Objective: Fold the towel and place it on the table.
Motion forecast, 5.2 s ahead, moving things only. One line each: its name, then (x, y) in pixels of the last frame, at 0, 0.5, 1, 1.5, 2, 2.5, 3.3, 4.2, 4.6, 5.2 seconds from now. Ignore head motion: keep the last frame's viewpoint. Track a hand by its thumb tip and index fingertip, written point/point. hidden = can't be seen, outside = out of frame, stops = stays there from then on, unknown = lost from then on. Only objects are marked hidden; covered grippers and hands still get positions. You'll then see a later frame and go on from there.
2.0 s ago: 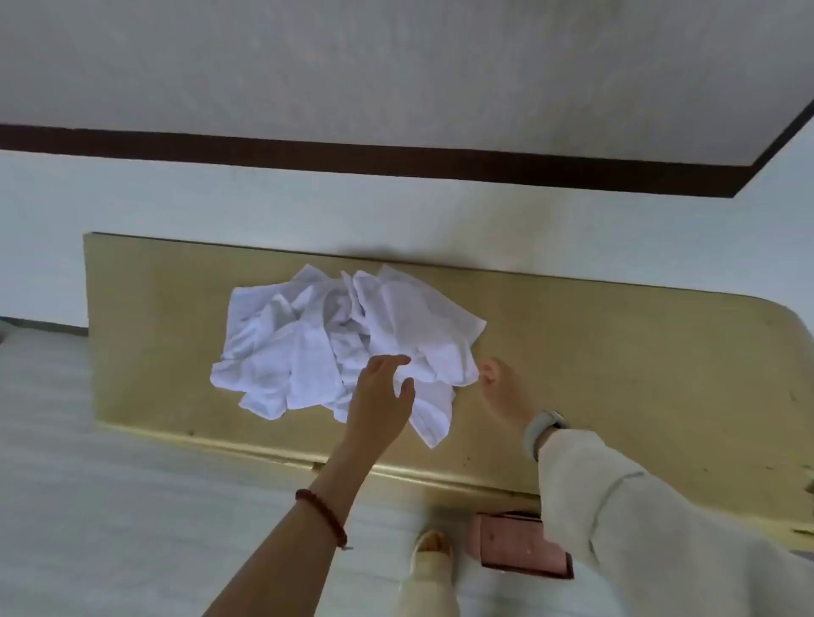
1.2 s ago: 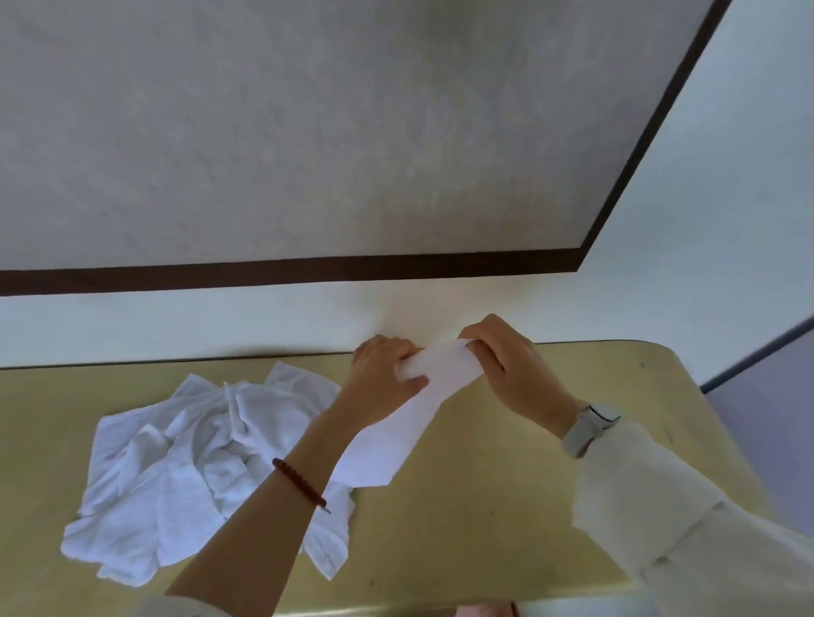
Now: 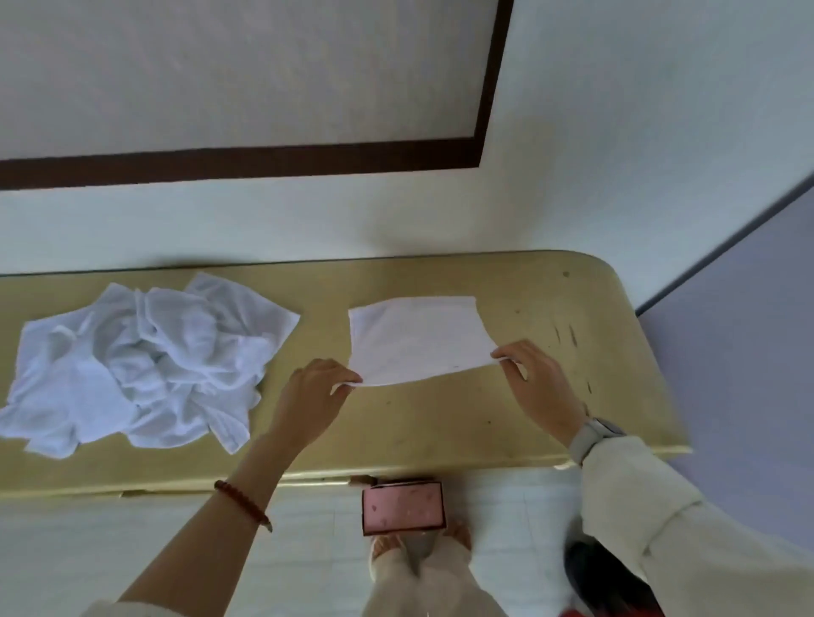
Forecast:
small white towel: (417, 340) (414, 381) (413, 365) (414, 360) (413, 362) (412, 357) (418, 356) (378, 378) (384, 383) (386, 384)
left hand: (346, 385)/(359, 381) (355, 387)/(354, 388) (344, 337)/(350, 334) (350, 335)/(353, 334) (389, 338)/(389, 339) (386, 319)/(389, 325) (408, 360)/(400, 332) (352, 361)/(350, 358) (340, 360)/(332, 347) (341, 354)/(327, 318)
right hand: (504, 358)/(493, 356) (491, 377)/(486, 371) (480, 329)/(474, 327) (477, 329)/(474, 329) (429, 337)/(427, 338) (431, 326)/(428, 332) (441, 358)/(446, 334) (400, 394)/(398, 401) (383, 312)/(377, 303) (383, 317)/(377, 320)

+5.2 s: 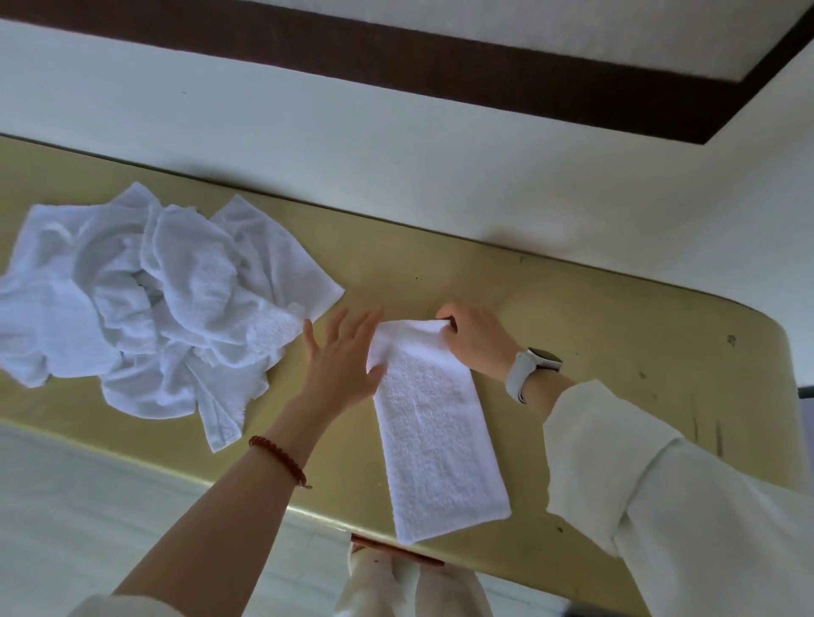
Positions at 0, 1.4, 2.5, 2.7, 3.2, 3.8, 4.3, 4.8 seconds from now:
small white towel: (435, 426) (434, 355) (435, 349) (436, 351) (430, 351) (440, 373) (449, 378) (456, 380)
left hand: (384, 357)/(379, 303) (381, 275)/(384, 271) (402, 400)/(404, 400) (405, 399)/(405, 402) (417, 356)/(401, 314) (404, 396)/(395, 408) (419, 405)/(416, 382) (429, 417)/(426, 399)
right hand: (453, 323)/(444, 323) (468, 255)/(455, 257) (500, 388)/(489, 382) (502, 390)/(486, 380) (441, 351)/(444, 323) (493, 406)/(471, 400) (517, 368)/(511, 365) (492, 397)/(504, 406)

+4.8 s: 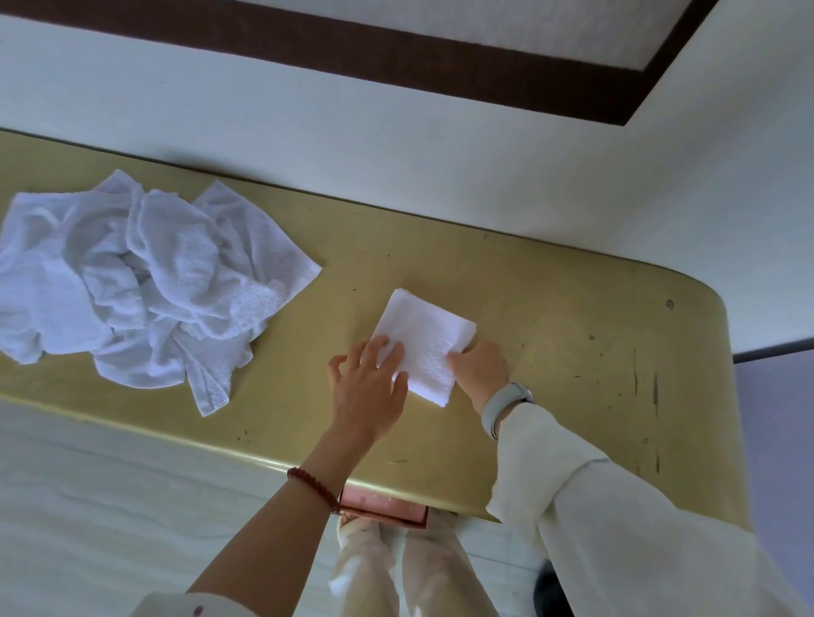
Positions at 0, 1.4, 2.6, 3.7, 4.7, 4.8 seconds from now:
small white towel: (424, 345) outside hidden hidden hidden hidden
left hand: (399, 378)/(398, 364) outside unknown
right hand: (456, 359)/(465, 365) outside unknown

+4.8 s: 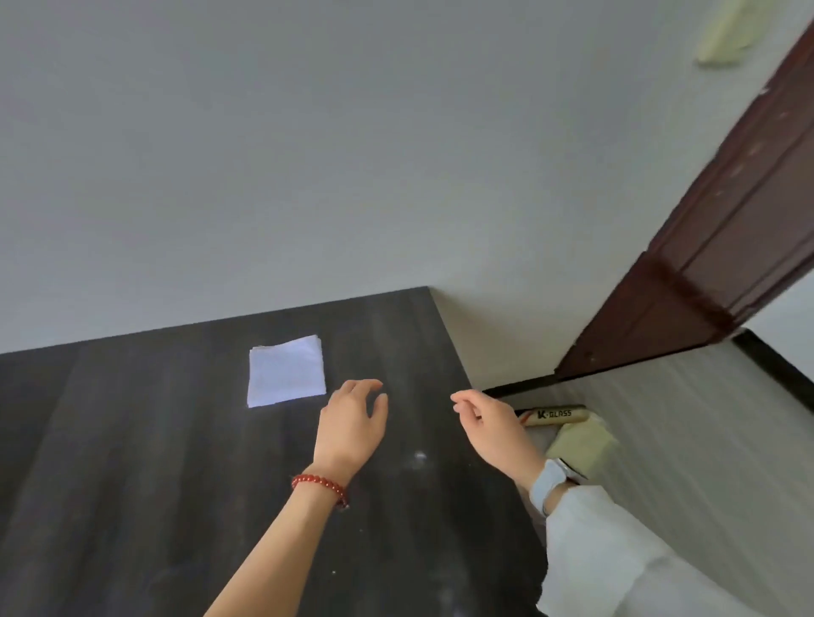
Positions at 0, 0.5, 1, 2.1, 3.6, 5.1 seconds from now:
left hand: (381, 393)/(380, 381) outside unknown
right hand: (460, 402)/(449, 395) outside unknown

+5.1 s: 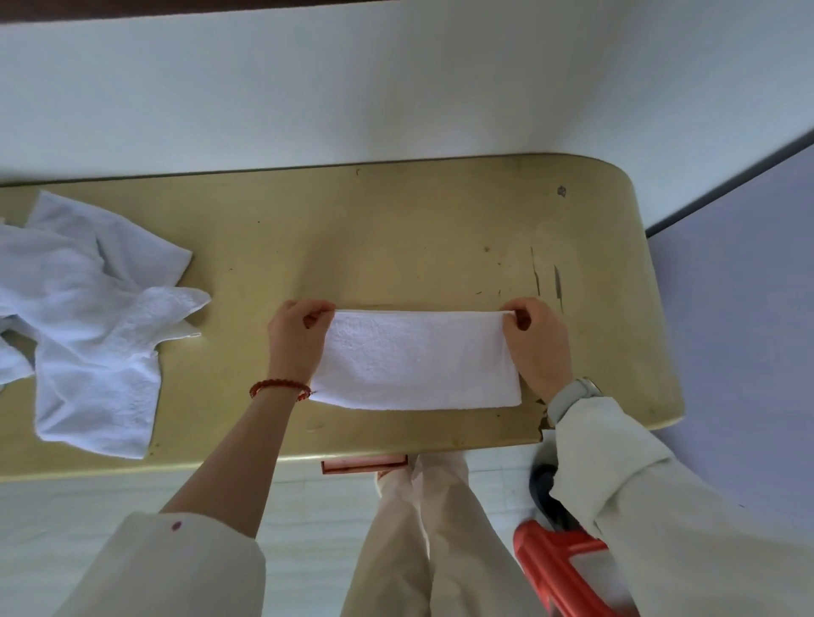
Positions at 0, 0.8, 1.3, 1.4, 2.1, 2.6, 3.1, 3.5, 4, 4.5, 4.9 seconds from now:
small white towel: (417, 359) (418, 352) (419, 348) (421, 346) (419, 346) (418, 346) (404, 338) (403, 339) (428, 345) (444, 329) (465, 272)
left hand: (326, 311)/(332, 305) (320, 299)/(330, 301) (322, 289)/(329, 291) (321, 286)/(331, 289) (345, 310)/(350, 290) (385, 348)/(379, 311) (355, 363)/(349, 347) (355, 365)/(356, 347) (393, 339)/(388, 337) (438, 247)/(448, 227) (436, 197)/(435, 188)
right hand: (512, 312)/(504, 308) (513, 311)/(509, 311) (513, 309)/(511, 310) (513, 308)/(512, 308) (493, 329)/(488, 307) (457, 343)/(456, 310) (489, 361)/(487, 358) (499, 346)/(504, 363) (501, 277)/(498, 265) (504, 238)/(494, 221) (526, 181)/(512, 176)

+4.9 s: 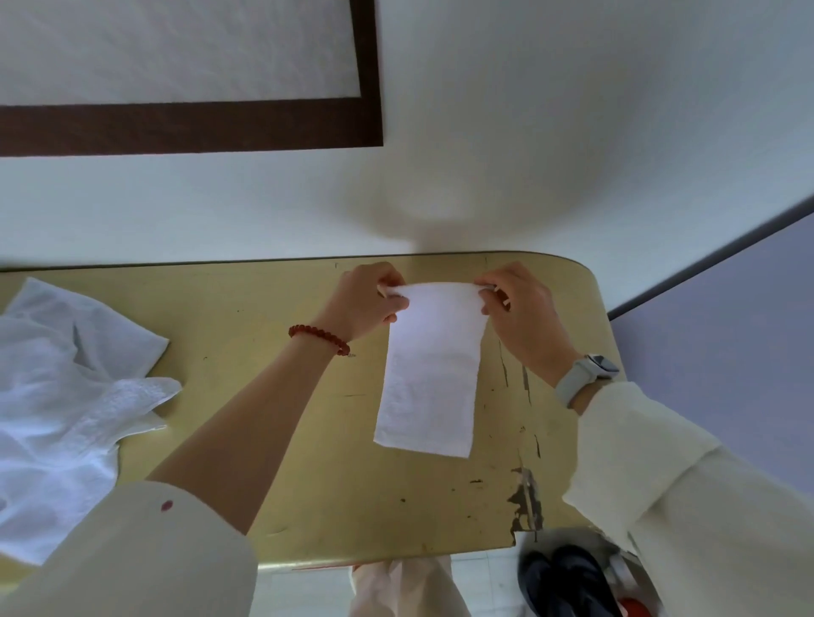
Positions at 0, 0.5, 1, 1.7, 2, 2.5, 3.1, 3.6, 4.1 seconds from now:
small white towel: (432, 369) (431, 388) (433, 398) (435, 403) (437, 406) (435, 410) (433, 412) (436, 412) (441, 414)
left hand: (405, 298)/(404, 290) (396, 417)/(406, 397) (386, 435)/(398, 426) (380, 432)/(399, 419) (378, 429)/(398, 424) (365, 434)/(393, 428) (429, 453)/(420, 446) (428, 451)/(423, 441) (432, 414)/(427, 364)
right hand: (486, 287)/(474, 281) (475, 421)/(467, 415) (471, 442)/(465, 437) (463, 456)/(457, 449) (458, 462)/(453, 456) (448, 468)/(447, 468) (489, 430)/(469, 418) (514, 402)/(503, 387) (449, 427)/(463, 391)

